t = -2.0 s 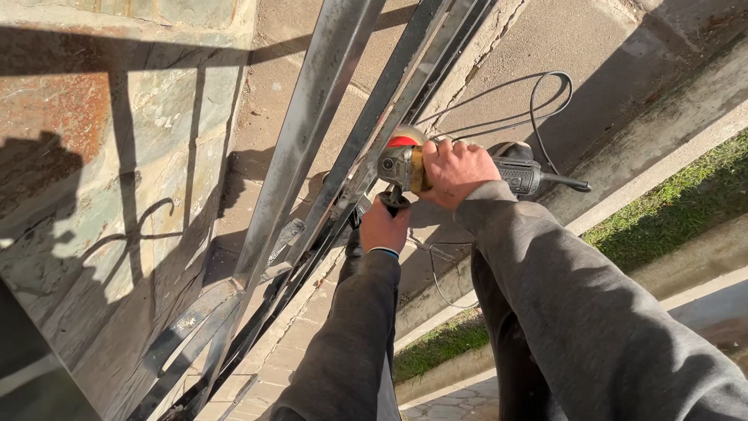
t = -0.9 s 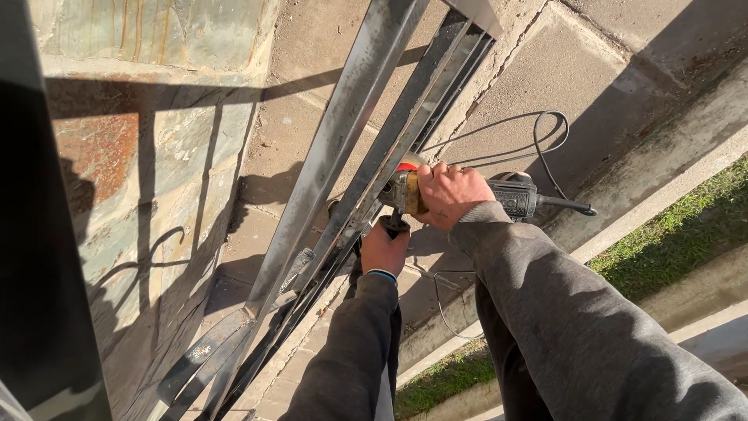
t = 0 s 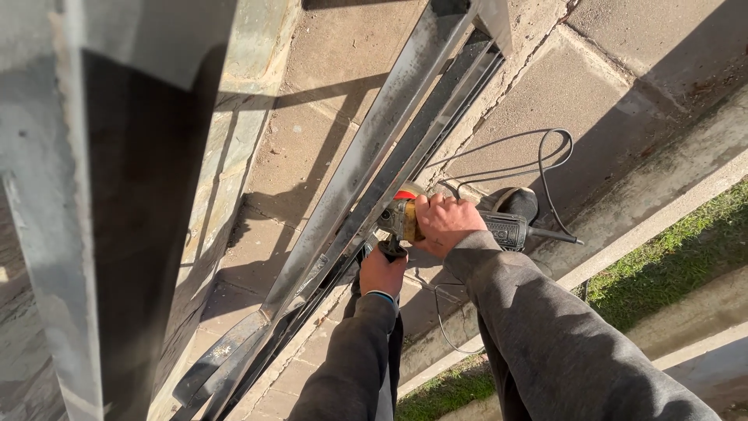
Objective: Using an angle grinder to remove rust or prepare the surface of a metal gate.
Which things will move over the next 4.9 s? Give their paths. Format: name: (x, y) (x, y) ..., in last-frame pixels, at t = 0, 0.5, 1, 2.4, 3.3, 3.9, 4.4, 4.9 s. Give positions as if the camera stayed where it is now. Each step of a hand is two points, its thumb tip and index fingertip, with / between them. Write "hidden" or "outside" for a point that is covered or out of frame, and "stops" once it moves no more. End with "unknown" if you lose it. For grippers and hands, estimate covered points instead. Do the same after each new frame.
yellow and black angle grinder: (430, 222) (427, 226) (423, 224) (445, 196) (438, 187) (457, 185) (463, 191) (469, 192)
left hand: (406, 255)/(394, 248) (403, 259)/(392, 256) (398, 255)/(389, 250) (413, 231)/(400, 227) (409, 223)/(394, 221) (427, 219)/(415, 215) (427, 223)/(412, 220) (431, 227)/(417, 223)
right hand: (414, 245)/(432, 199) (411, 254)/(425, 204) (405, 251)/(419, 202) (420, 217)/(439, 161) (417, 211)/(437, 154) (439, 209)/(456, 153) (441, 215)/(460, 166) (447, 215)/(469, 169)

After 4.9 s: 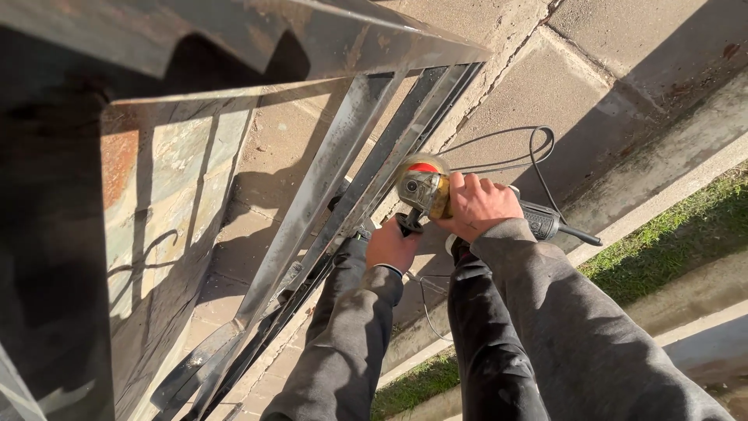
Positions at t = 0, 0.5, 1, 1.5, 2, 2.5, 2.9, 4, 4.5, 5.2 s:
yellow and black angle grinder: (458, 202) (459, 199) (481, 155) (466, 182) (456, 191) (465, 177) (470, 175) (459, 177) (460, 174) (457, 187)
left hand: (420, 235)/(407, 229) (420, 228)/(407, 222) (439, 189)/(424, 183) (426, 215)/(412, 212) (420, 223)/(407, 219) (427, 211)/(415, 206) (432, 207)/(420, 205) (421, 213)/(411, 206) (419, 212)/(407, 207) (419, 221)/(403, 218)
right hand: (436, 225)/(458, 180) (436, 223)/(458, 177) (450, 182)/(485, 125) (439, 209)/(464, 152) (432, 218)/(456, 166) (438, 203)/(466, 151) (439, 202)/(468, 152) (431, 204)/(458, 153) stops

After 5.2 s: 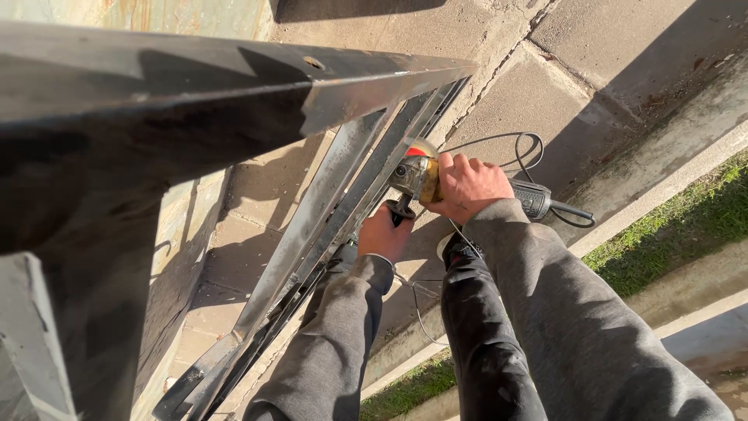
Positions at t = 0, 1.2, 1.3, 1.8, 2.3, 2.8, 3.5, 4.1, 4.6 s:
yellow and black angle grinder: (450, 185) (448, 195) (449, 192) (450, 190) (436, 213) (431, 210) (433, 208) (441, 203) (447, 194)
left hand: (412, 219)/(397, 217) (411, 227)/(403, 220) (410, 224)/(402, 217) (413, 226)/(403, 219) (401, 258)/(387, 249) (399, 257)/(386, 247) (404, 256)/(392, 245) (413, 250)/(404, 240) (412, 242)/(403, 229)
right hand: (424, 204)/(448, 151) (422, 215)/(448, 168) (422, 219)/(447, 171) (420, 214)/(449, 169) (413, 236)/(433, 189) (408, 239)/(427, 187) (412, 241)/(428, 197) (423, 234)/(437, 190) (422, 218)/(443, 172)

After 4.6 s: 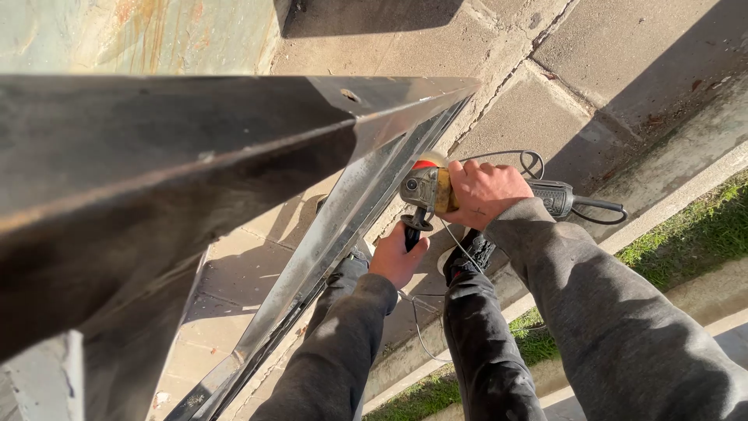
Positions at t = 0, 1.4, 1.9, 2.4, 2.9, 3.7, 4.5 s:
yellow and black angle grinder: (463, 192) (474, 180) (483, 170) (480, 177) (491, 167) stops
left hand: (426, 241)/(415, 229) (431, 225)/(415, 211) (441, 270)/(397, 235) (443, 258)/(422, 252) (434, 240)/(413, 238) (432, 234)/(404, 227) (434, 231)/(404, 226)
right hand: (438, 215)/(460, 168) (444, 203)/(476, 155) (455, 201)/(480, 152) (460, 207)/(477, 146) (460, 195)/(488, 144) (462, 190)/(492, 133) (463, 184)/(498, 134)

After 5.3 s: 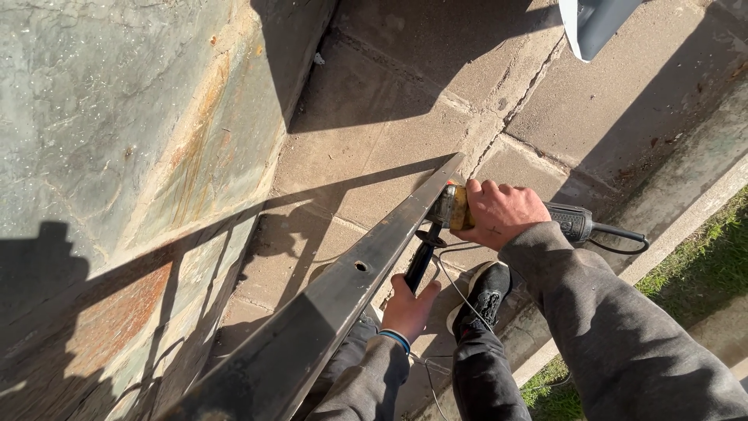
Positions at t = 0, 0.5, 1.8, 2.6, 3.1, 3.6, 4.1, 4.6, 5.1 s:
yellow and black angle grinder: (480, 212) (483, 205) (499, 210) (497, 209) (500, 215) (505, 220) (501, 209) (524, 228) (507, 233)
left hand: (436, 283)/(407, 282) (441, 282)/(410, 279) (443, 279)/(409, 270) (448, 279)/(405, 271) (446, 280)/(406, 273) (443, 282)/(411, 274) (449, 283)/(412, 274) (458, 292)/(430, 286) (457, 300)/(427, 297)
right hand: (451, 236)/(477, 182) (453, 233)/(480, 180) (471, 234)/(503, 182) (470, 234)/(501, 183) (473, 239)/(503, 182) (477, 240)/(510, 199) (475, 233)/(502, 179) (494, 246)/(532, 206) (482, 258)/(508, 208)

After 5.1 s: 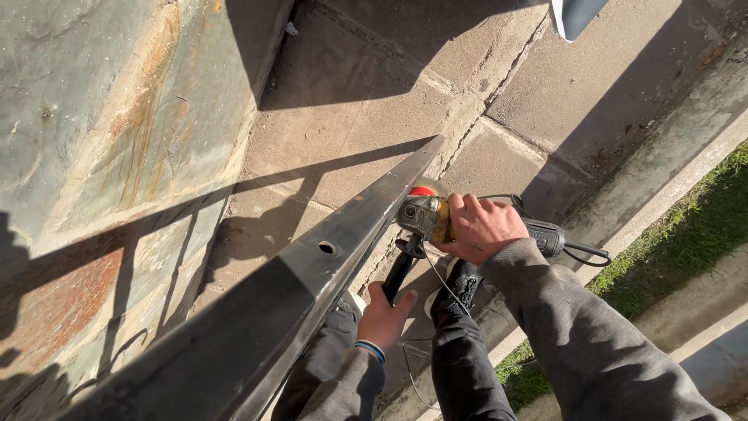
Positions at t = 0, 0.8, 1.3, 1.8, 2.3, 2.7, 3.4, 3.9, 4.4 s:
yellow and black angle grinder: (460, 225) (461, 230) (466, 223) (464, 228) (443, 243) (442, 246) (460, 247) (456, 234) (462, 233)
left hand: (413, 292)/(386, 290) (414, 305)/(394, 301) (417, 304)/(398, 296) (411, 304)/(394, 297) (407, 317)/(387, 315) (408, 320)/(387, 319) (421, 314)/(399, 316) (423, 290)/(396, 273) (430, 289)/(388, 265)
right hand: (434, 249)/(459, 199) (436, 259)/(458, 211) (439, 256)/(459, 201) (434, 256)/(463, 206) (421, 276)/(437, 219) (418, 275)/(439, 225) (435, 270)/(460, 218) (431, 266)/(456, 218) (435, 264)/(463, 211)

